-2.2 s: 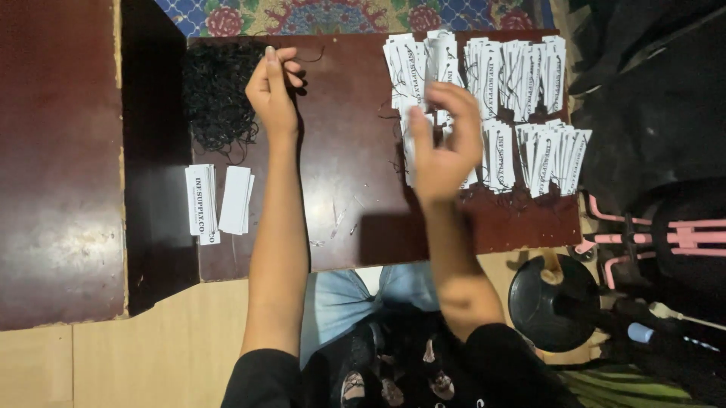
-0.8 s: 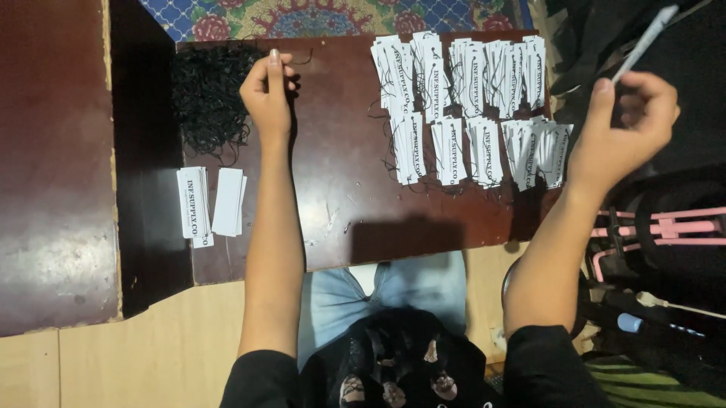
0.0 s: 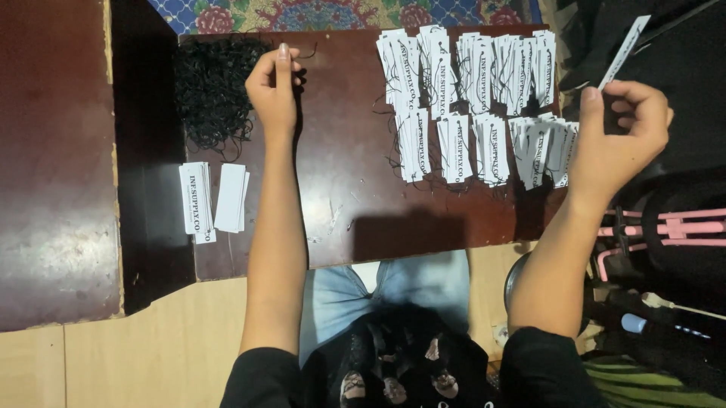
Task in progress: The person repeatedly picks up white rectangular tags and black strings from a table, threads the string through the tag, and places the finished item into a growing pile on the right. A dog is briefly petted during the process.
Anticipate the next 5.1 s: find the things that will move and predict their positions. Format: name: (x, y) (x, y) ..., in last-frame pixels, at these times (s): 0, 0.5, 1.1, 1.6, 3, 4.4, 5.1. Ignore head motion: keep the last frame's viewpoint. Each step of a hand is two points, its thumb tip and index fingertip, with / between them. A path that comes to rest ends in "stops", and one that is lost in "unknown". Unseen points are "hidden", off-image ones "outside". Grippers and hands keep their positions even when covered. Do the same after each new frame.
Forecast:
white printed tag with black string: (625, 51) (523, 138) (445, 155) stops
thin black string: hidden hidden hidden hidden (280, 96) (311, 80) (332, 82)
left hand: (282, 52)/(298, 55) (283, 51)/(299, 54) (275, 51)/(294, 54) (293, 72)/(298, 73) (233, 56)/(234, 44) (271, 55)/(280, 51) (332, 85)/(338, 75)
right hand: (594, 94)/(607, 92) (506, 162)/(519, 163) (446, 163)/(459, 163) (366, 158)/(369, 160) (292, 103)/(290, 96) (344, 88)/(336, 82) (339, 74)/(334, 68)

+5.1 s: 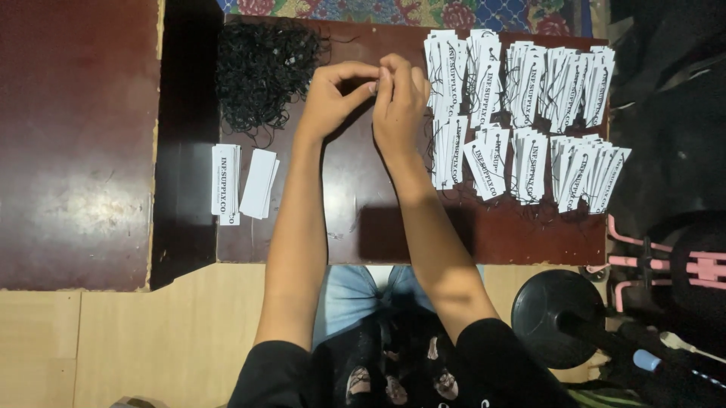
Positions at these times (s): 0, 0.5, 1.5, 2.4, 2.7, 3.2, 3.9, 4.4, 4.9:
white printed tag: (259, 182) (259, 182) (259, 182) (259, 182) (259, 182) (255, 188) (404, 72) (389, 75) (381, 78)
thin black string: (378, 79) (373, 82) (350, 77) (374, 76) (371, 85) (365, 80) (373, 76) stops
left hand: (378, 83)/(385, 73) (375, 80)/(380, 78) (350, 65)/(349, 84) (371, 79)/(378, 78) (376, 72)/(374, 82) (364, 68)/(355, 90) (368, 67)/(374, 71) stops
right hand: (387, 72)/(381, 66) (385, 73)/(380, 65) (357, 78)/(353, 74) (376, 76)/(378, 71) (271, 141)/(274, 139) (255, 175)/(266, 150) (401, 66)/(390, 45) (385, 76)/(396, 42) (387, 74)/(376, 58)

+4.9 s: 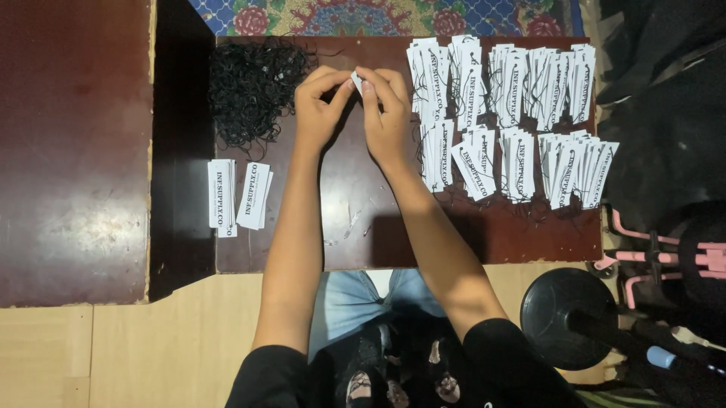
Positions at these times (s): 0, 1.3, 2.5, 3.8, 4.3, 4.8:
white printed tag: (363, 88) (333, 84) (340, 77) (344, 80) (343, 75) (339, 76)
thin black string: (353, 84) (337, 92) (335, 83) (332, 79) stops
left hand: (352, 79)/(359, 78) (315, 62)/(321, 62) (315, 62)/(316, 60) (309, 67)/(308, 68) (296, 67)/(312, 66) (326, 66)/(320, 57)
right hand: (369, 84)/(358, 70) (362, 96)/(360, 104) (347, 112)/(351, 98) (343, 101)/(338, 85) (351, 102)/(345, 85) (343, 105)/(338, 93)

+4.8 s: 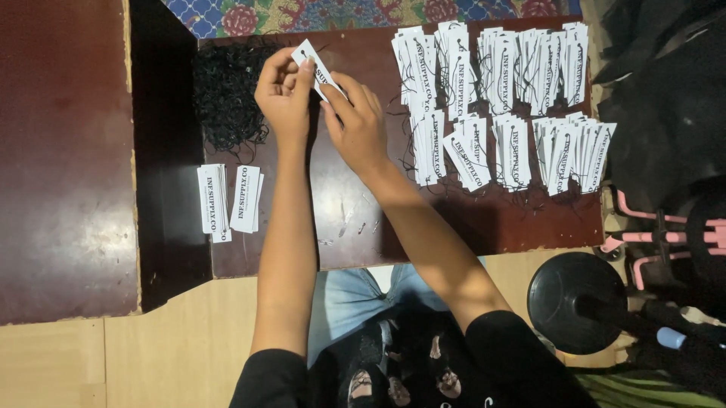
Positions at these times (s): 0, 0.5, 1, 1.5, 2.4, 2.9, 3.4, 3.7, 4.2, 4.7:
white printed tag: (319, 71) (328, 66) (502, 10) (514, 70) (501, 75) stops
thin black string: hidden hidden hidden hidden hidden (315, 96) (334, 95) (347, 108) (344, 84) (358, 79)
left hand: (307, 62)/(300, 53) (283, 57)/(295, 46) (282, 56)/(302, 50) (285, 54)/(307, 53) (247, 60)/(281, 77) (299, 59)/(311, 76) (297, 61)/(310, 83) (288, 60)/(307, 78) (327, 78)/(340, 59) (350, 80)/(354, 82)
right hand: (328, 101)/(322, 89) (341, 92)/(339, 84) (496, 27)/(504, 22) (510, 83)/(519, 78) (312, 118)/(293, 105) (320, 107)/(320, 110) (365, 95)/(359, 95) (400, 89)/(396, 87) (357, 88)/(349, 86) (367, 80)/(363, 83)

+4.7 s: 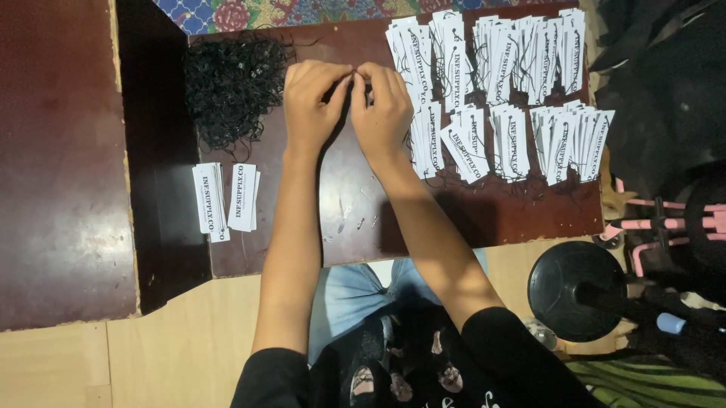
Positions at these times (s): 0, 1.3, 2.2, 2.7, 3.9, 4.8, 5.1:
white printed tag: (242, 196) (242, 196) (241, 200) (311, 118) (367, 78) stops
thin black string: (354, 73) (366, 95) (360, 99) (363, 96) (336, 80) stops
left hand: (346, 74)/(350, 76) (337, 76)/(340, 78) (333, 73)/(338, 82) (331, 82)/(336, 73) (334, 73)/(342, 67) (334, 77)/(341, 72) (328, 80)/(342, 75)
right hand: (363, 73)/(359, 76) (315, 104)/(306, 104) (252, 174)/(245, 161) (307, 105)/(302, 75) (386, 75)/(399, 82) stops

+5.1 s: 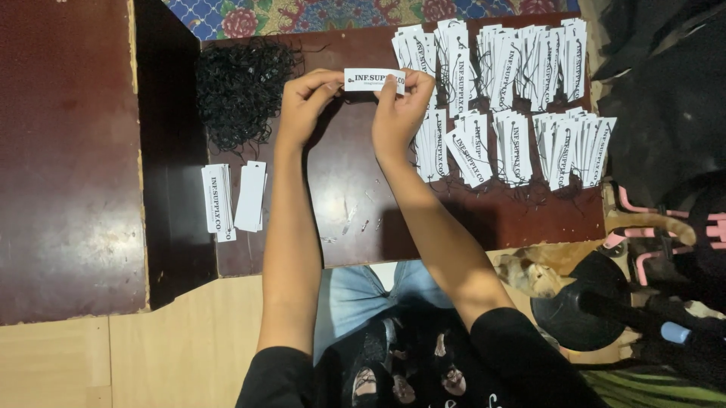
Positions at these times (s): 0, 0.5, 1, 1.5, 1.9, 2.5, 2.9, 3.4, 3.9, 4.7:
white printed tag: (374, 80) (362, 88) (358, 91) (356, 87) (331, 64) (336, 77) (338, 87) stops
thin black string: (347, 83) (338, 86) (337, 93) (322, 96) (317, 93) (320, 86) (328, 86) stops
left hand: (336, 83)/(349, 79) (334, 80)/(335, 88) (335, 85)/(336, 97) (319, 72)/(325, 79) (293, 59)/(299, 63) (310, 62)/(304, 47) (316, 64)/(310, 51) (314, 64)/(312, 50) (323, 67)/(310, 50) (322, 66)/(313, 51)
right hand: (392, 80)/(403, 83) (361, 91)/(356, 77) (344, 91)/(340, 95) (326, 127)/(325, 136) (336, 124)/(333, 130) (326, 113)/(334, 90) (339, 112)/(341, 90) (339, 111)/(337, 94) stops

